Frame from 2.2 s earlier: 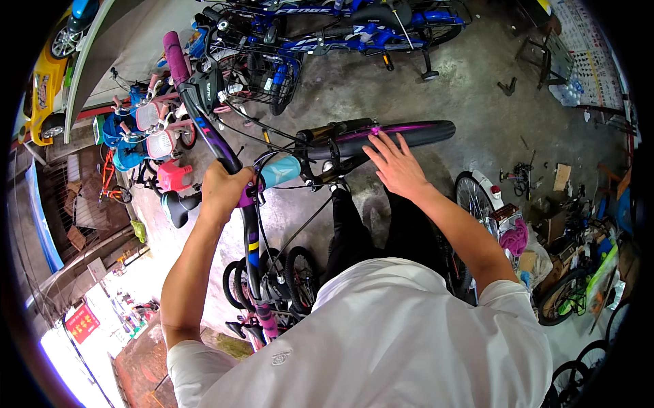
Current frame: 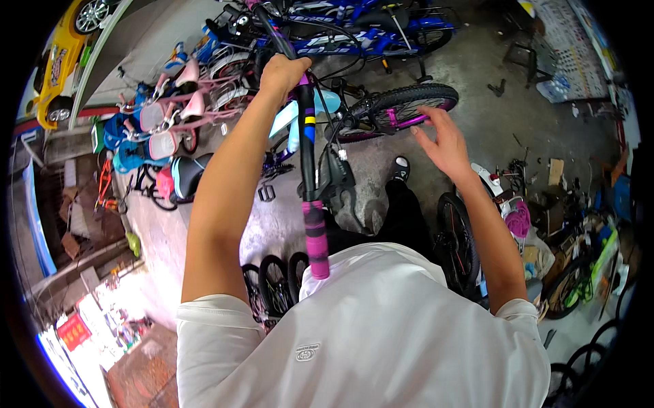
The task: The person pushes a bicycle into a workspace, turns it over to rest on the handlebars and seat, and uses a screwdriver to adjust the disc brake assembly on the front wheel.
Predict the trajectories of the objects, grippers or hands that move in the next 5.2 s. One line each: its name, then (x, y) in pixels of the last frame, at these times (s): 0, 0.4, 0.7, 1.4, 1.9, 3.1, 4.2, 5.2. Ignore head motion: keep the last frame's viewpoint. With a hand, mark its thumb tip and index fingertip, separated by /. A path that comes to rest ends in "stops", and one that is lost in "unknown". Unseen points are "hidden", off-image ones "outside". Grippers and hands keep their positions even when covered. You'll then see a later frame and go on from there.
light blue and purple mountain bicycle: (289, 116) (313, 116) (301, 124) (307, 173) (287, 189) (262, 183) (270, 188) (283, 183)
left hand: (307, 62)/(296, 72) (318, 59)/(309, 64) (321, 64)/(301, 70) (324, 125)/(306, 121) (318, 135)/(303, 129) (253, 66)/(277, 53) (270, 69)/(292, 56) (288, 52)/(318, 42)
right hand: (416, 130)/(421, 111) (316, 202)/(350, 157) (316, 217)/(346, 175) (342, 273)/(378, 266) (336, 277)/(357, 285) (338, 280)/(364, 278) (354, 287)/(380, 284) (354, 283)/(383, 282)

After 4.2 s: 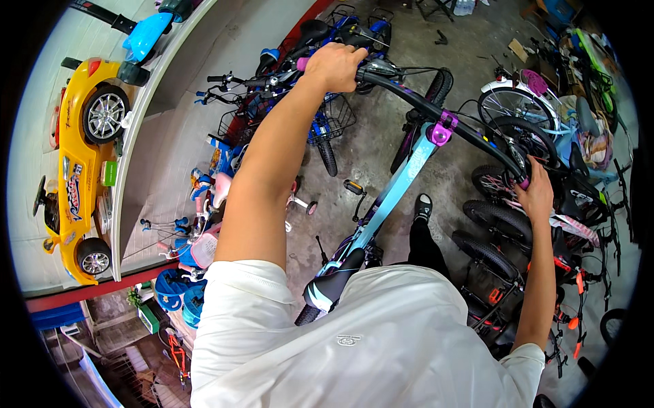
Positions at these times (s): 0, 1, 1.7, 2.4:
light blue and purple mountain bicycle: (414, 165) (423, 148) (431, 141) (436, 134)
left hand: (350, 75)/(362, 55) (356, 57)/(374, 36) (351, 59)/(371, 39) (340, 74)/(366, 48)

